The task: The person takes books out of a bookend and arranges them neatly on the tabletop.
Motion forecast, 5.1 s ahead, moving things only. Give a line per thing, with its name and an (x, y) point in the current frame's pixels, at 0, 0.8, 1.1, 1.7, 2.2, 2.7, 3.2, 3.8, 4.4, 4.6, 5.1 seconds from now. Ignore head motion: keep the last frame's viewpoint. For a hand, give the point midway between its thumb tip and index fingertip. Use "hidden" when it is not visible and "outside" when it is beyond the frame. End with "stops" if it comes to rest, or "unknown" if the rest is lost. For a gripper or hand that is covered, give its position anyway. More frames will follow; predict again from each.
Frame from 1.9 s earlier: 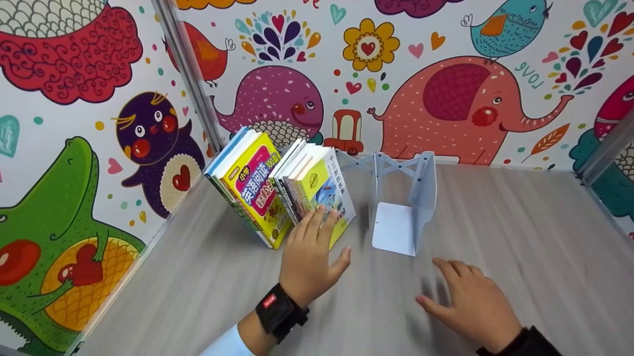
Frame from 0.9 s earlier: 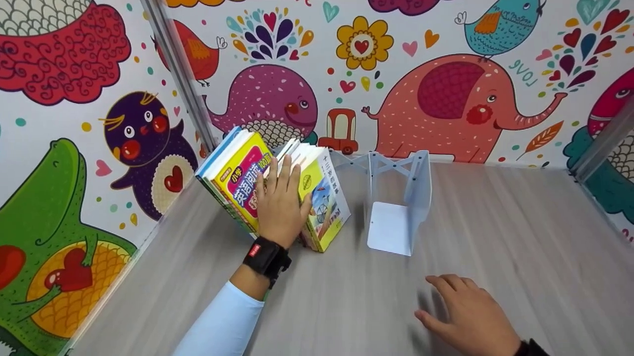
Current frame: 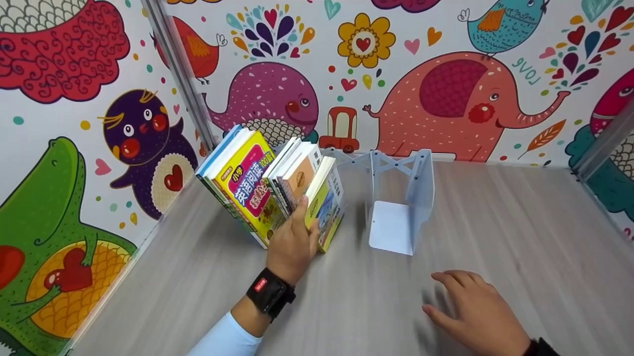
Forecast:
yellow and white paperback: (325, 205) (356, 259) (390, 300) (435, 297) (485, 284) stops
left hand: (312, 217) (334, 251) (358, 278) (368, 279) (363, 285) (360, 284) (364, 278) (365, 275) (320, 198) (306, 183) (300, 191)
right hand: (426, 298) (437, 283) (426, 296) (464, 294) (513, 283) (507, 284) (476, 270) (411, 289) (406, 308) stops

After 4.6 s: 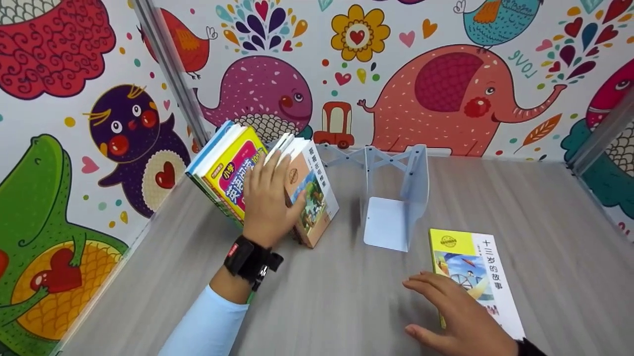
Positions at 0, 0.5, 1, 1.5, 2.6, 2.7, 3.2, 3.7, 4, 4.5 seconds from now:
peach and white paperback: (310, 194) (310, 194) (319, 200) (313, 206) (405, 314) (405, 316) (421, 312) (484, 282) (485, 283) (476, 284)
left hand: (298, 180) (293, 188) (306, 208) (294, 222) (369, 310) (370, 312) (365, 300) stops
right hand: (402, 310) (403, 309) (409, 309) (417, 310) (421, 312) (423, 316) (455, 311) (517, 280) (519, 283) (508, 283)

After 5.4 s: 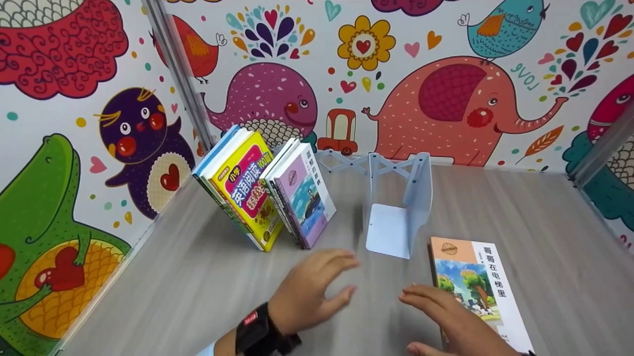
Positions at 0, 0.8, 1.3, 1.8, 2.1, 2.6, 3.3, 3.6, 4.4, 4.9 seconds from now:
lilac and white paperback: (306, 196) (306, 196) (306, 196) (315, 202) (316, 208) (331, 228) (416, 337) (425, 337) (478, 287) (481, 293)
left hand: (357, 279) (305, 192) (291, 185) (299, 210) (300, 223) (307, 238) (373, 329) (379, 338) (359, 306) (365, 308)
right hand: (403, 323) (419, 326) (422, 327) (420, 329) (422, 332) (426, 333) (435, 323) (443, 327) (511, 289) (516, 292)

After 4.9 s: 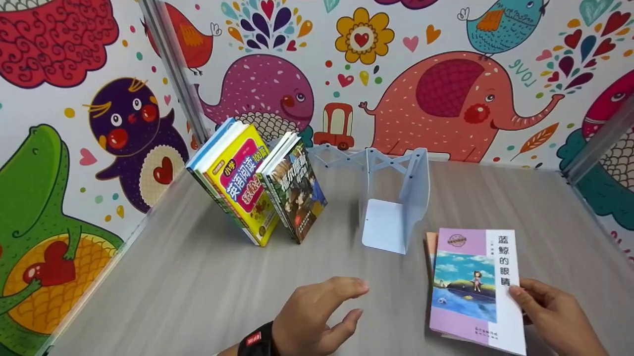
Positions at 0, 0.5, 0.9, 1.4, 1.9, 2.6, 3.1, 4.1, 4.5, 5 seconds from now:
dark Sherlock Holmes book: (297, 191) (297, 191) (297, 191) (297, 191) (297, 191) (318, 194) (323, 201) (375, 282) (406, 321) (474, 280)
left hand: (362, 304) (365, 303) (373, 309) (368, 297) (291, 190) (295, 192) (300, 214) (336, 287) (354, 314) (353, 295)
right hand: (510, 287) (481, 283) (430, 303) (409, 319) (409, 325) (410, 327) (409, 326) (420, 306) (427, 329) (504, 292)

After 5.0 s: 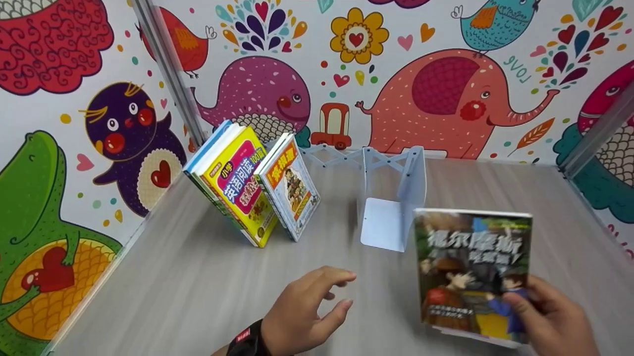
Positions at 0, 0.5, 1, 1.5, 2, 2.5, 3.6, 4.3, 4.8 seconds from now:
pale blue cartoon book with orange title banner: (293, 189) (293, 189) (293, 189) (293, 189) (293, 189) (295, 190) (318, 209) (389, 291) (416, 300)
left hand: (352, 294) (355, 291) (358, 289) (353, 279) (272, 180) (274, 186) (293, 231) (345, 286) (352, 293)
right hand: (504, 288) (511, 290) (478, 283) (410, 295) (406, 311) (408, 313) (413, 317) (419, 294) (454, 307)

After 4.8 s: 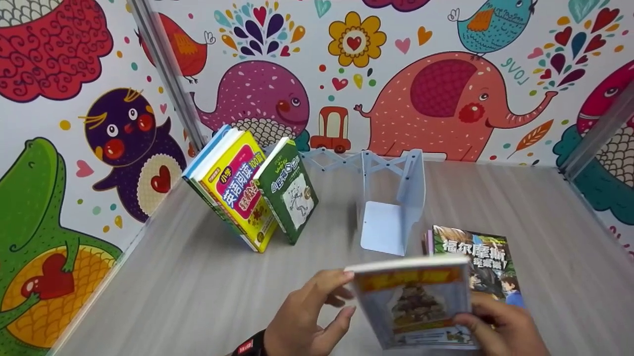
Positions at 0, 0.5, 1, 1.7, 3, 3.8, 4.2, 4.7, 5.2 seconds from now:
pale blue cartoon book with orange title banner: (416, 304) (481, 279) (487, 287) (486, 286) (486, 286) (486, 286) (486, 286) (486, 286) hidden
green Wimpy Kid book: (289, 192) (289, 192) (289, 192) (289, 192) (290, 196) (327, 227) (389, 279) (415, 316) (492, 275)
left hand: (351, 297) (349, 301) (353, 298) (357, 288) (268, 201) (299, 250) (346, 301) (364, 316) (353, 300)
right hand: (454, 310) (520, 291) (525, 297) (426, 318) (429, 312) (429, 307) (436, 300) (452, 327) (527, 289)

